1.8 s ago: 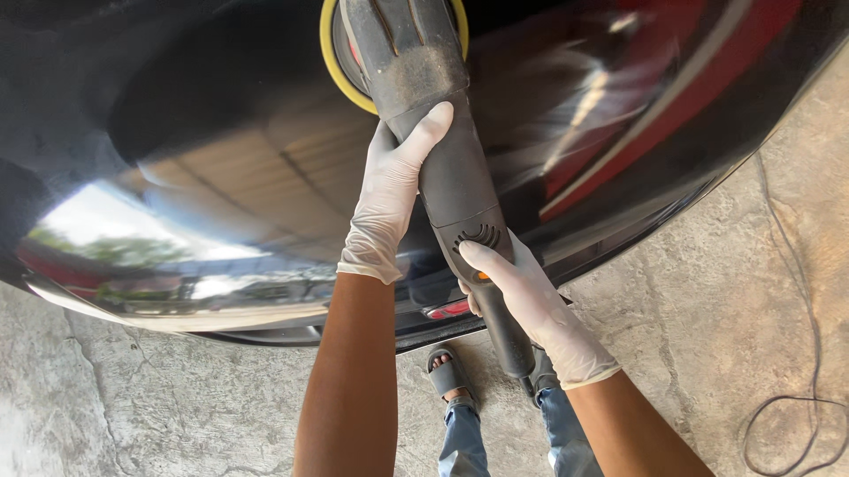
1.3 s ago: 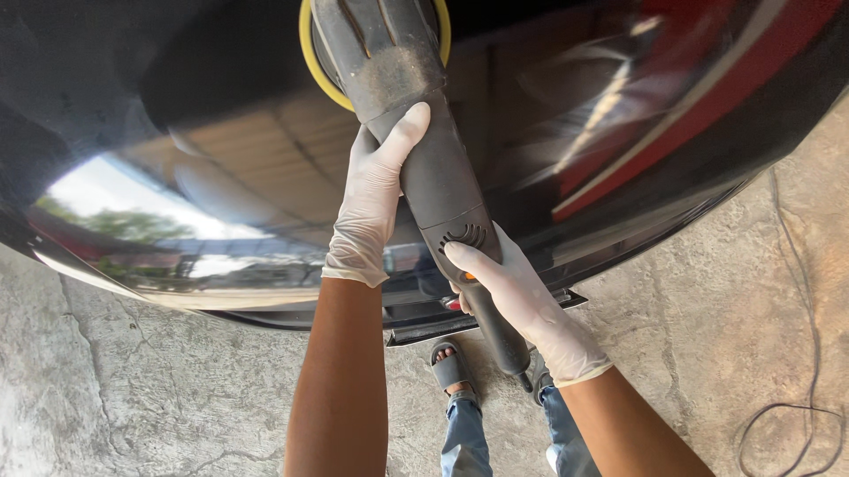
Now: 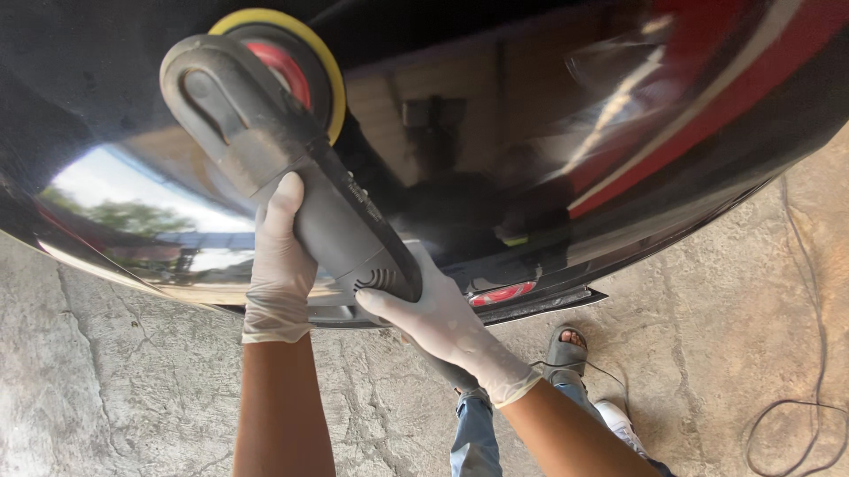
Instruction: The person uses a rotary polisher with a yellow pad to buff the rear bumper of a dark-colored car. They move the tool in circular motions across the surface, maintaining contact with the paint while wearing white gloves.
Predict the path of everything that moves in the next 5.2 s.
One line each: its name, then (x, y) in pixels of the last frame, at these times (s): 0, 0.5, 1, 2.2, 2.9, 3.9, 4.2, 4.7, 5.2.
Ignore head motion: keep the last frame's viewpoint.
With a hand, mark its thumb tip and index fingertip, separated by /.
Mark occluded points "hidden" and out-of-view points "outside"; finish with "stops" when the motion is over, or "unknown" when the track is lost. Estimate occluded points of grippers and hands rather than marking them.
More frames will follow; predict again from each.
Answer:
gray rotary polisher with yellow pad: (308, 188) (327, 222) (382, 213) (590, 158) (673, 145) (792, 145) (734, 178) (643, 210) (573, 228)
left hand: (302, 172)/(306, 167) (316, 214)/(311, 199) (375, 211)/(365, 197) (607, 150)/(566, 130) (707, 130)/(653, 110) outside/(797, 123) (832, 174)/(740, 164) (720, 215)/(649, 189) (617, 241)/(564, 203)
right hand: (356, 293)/(387, 268) (387, 322)/(418, 300) (438, 325)/(464, 308) (626, 272)/(628, 268) (710, 262)/(697, 252) (756, 267)/(721, 255) (705, 294)/(669, 297) (622, 321)/(605, 300) (578, 340)/(564, 312)

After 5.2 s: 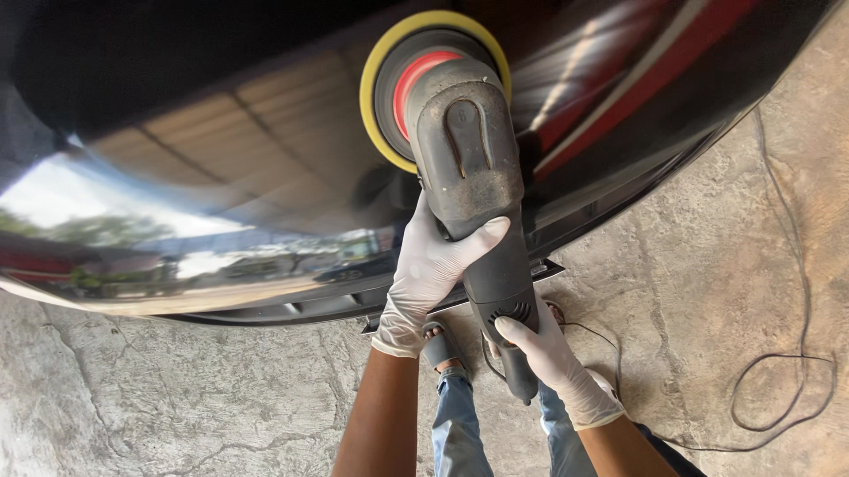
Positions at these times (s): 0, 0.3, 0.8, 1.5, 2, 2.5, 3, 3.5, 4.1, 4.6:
gray rotary polisher with yellow pad: (479, 209) (435, 222) (356, 250) (255, 306) (318, 308) (443, 275) (524, 242) (569, 221) (642, 190) (651, 171)
left hand: (505, 223)/(461, 184) (450, 241)/(417, 199) (367, 267)/(364, 237) (268, 324)/(275, 296) (334, 332)/(327, 304) (470, 299)/(447, 263) (566, 263)/(539, 234) (613, 244)/(588, 226) (738, 198)/(654, 169) (741, 185)/(644, 164)
right hand: (498, 326)/(488, 296) (460, 334)/(457, 299) (395, 352)/(402, 305) (320, 390)/(349, 336) (387, 388)/(404, 338) (506, 360)/(501, 320) (585, 332)/(569, 294) (627, 312)/(603, 274) (650, 299)/(638, 268) (639, 290)/(624, 275)

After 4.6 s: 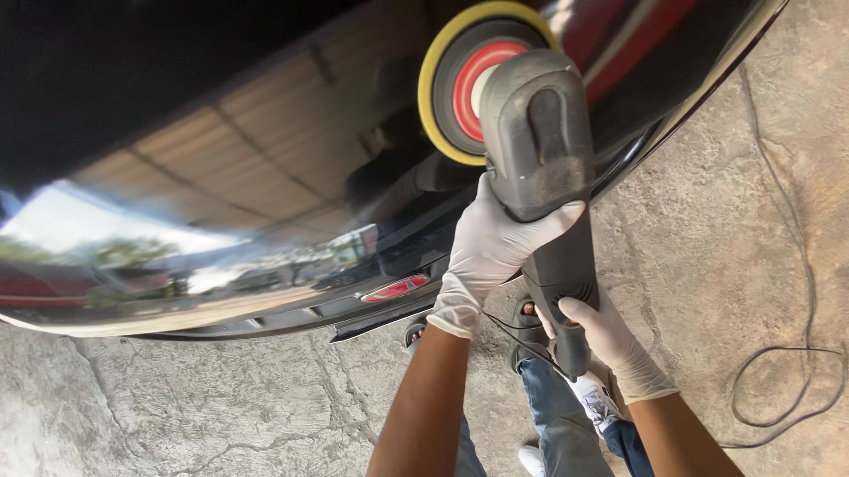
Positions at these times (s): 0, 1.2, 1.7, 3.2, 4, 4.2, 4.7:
gray rotary polisher with yellow pad: (541, 188) (359, 258) (309, 266) (153, 300) (281, 235) (311, 222) (415, 173)
left hand: (582, 212)/(519, 185) (361, 283)/(339, 236) (322, 296)/(305, 247) (171, 306)/(187, 280) (294, 245)/(288, 211) (326, 232)/(317, 198) (443, 176)/(414, 139)
right hand: (554, 303)/(543, 288) (406, 355)/(409, 309) (362, 363)/(366, 310) (190, 389)/(249, 341) (349, 339)/(375, 313) (378, 328)/(402, 305) (472, 289)/(477, 269)

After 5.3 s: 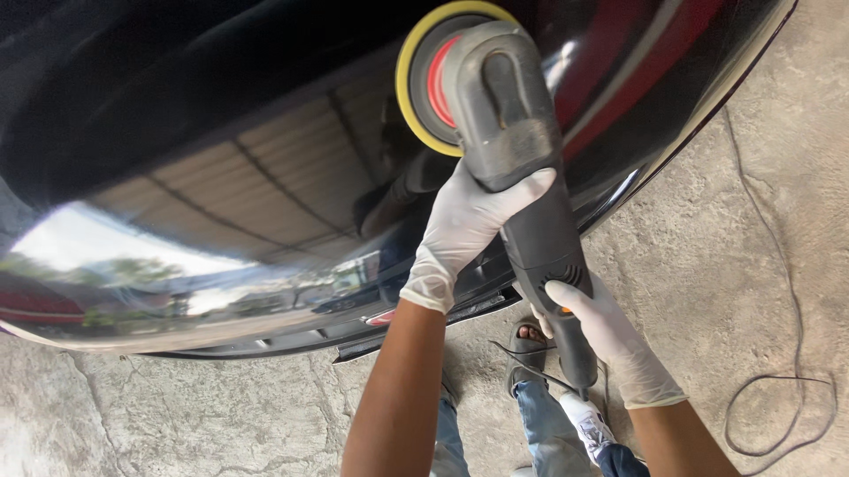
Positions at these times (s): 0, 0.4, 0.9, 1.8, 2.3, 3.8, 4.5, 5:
gray rotary polisher with yellow pad: (515, 175) (499, 161) (382, 194) (230, 242) (150, 262) (291, 189) (459, 109) (473, 58)
left hand: (557, 175)/(522, 142) (539, 153)/(503, 124) (393, 190)/(377, 159) (223, 233)/(230, 203) (139, 249)/(164, 227) (294, 171)/(296, 155) (479, 69)/(453, 48) outside/(474, 13)
right hand: (544, 290)/(534, 278) (512, 277)/(499, 275) (420, 301)/(414, 291) (279, 335)/(292, 322) (197, 354)/(229, 344) (340, 285)/(373, 278) (499, 226)/(494, 233) (498, 193)/(480, 215)

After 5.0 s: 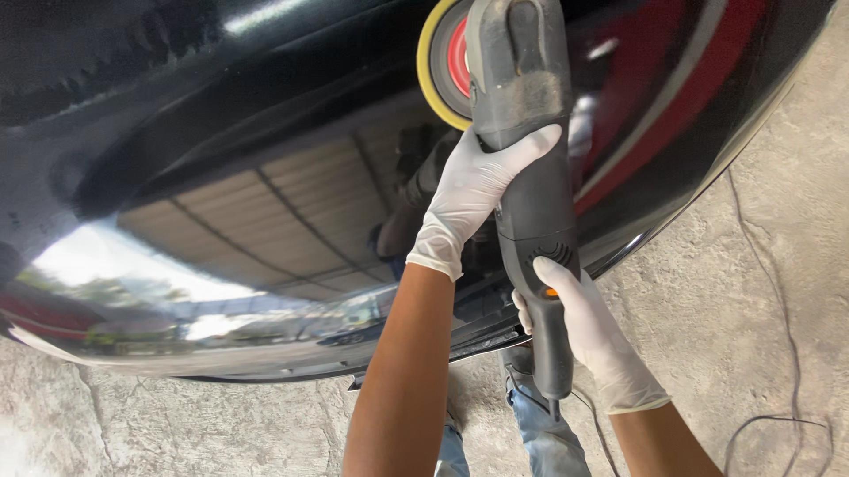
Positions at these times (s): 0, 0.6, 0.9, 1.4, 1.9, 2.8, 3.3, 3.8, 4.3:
gray rotary polisher with yellow pad: (527, 152) (434, 180) (388, 186) (336, 207) (278, 219) (193, 246) (153, 252) (90, 267) (117, 253)
left hand: (574, 129)/(529, 117) (452, 165)/(430, 144) (396, 176)/(385, 154) (334, 196)/(334, 175) (267, 208)/(279, 186) (176, 225)/(200, 211) (133, 229)/(161, 217) (67, 245)/(107, 235) (89, 225)/(136, 212)
right hand: (539, 261)/(520, 277) (455, 289)/(446, 298) (415, 298)/(413, 301) (367, 309)/(369, 306) (312, 318)/(320, 310) (231, 338)/(246, 326) (193, 342)/(222, 331) (138, 353)/(184, 341) (157, 338)/(209, 330)

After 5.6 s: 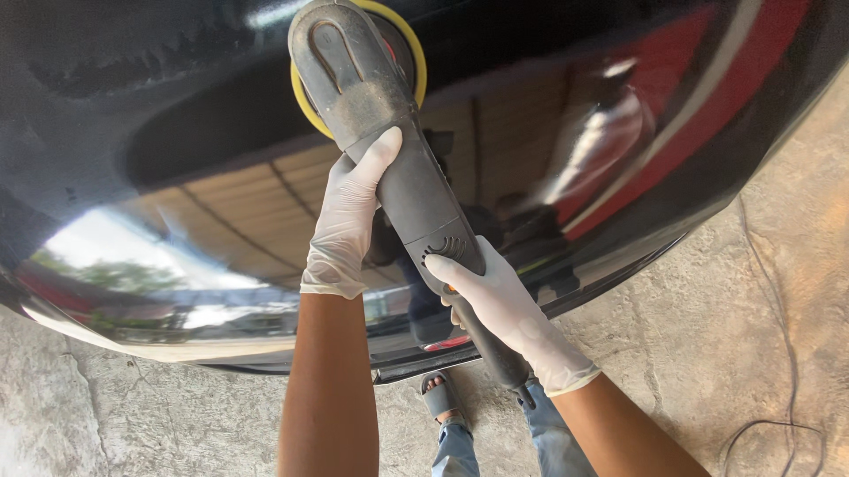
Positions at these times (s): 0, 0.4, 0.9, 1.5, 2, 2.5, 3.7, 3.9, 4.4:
gray rotary polisher with yellow pad: (395, 164) (457, 146) (540, 122) (624, 106) (554, 98) (436, 121) (292, 162) (264, 172) (215, 195)
left hand: (410, 127)/(400, 127) (483, 111)/(460, 110) (583, 86)/(544, 89) (691, 71)/(638, 70) (600, 54)/(563, 68) (447, 83)/(447, 82) (294, 124)/(303, 128) (265, 134)/(277, 137) (200, 164)/(220, 171)
right hand: (428, 259)/(447, 266) (481, 246)/(495, 256) (550, 229)/(550, 236) (620, 214)/(604, 229) (551, 208)/(539, 228) (454, 224)/(451, 233) (323, 257)/(348, 265) (305, 268)/(335, 273) (261, 288)/(301, 286)

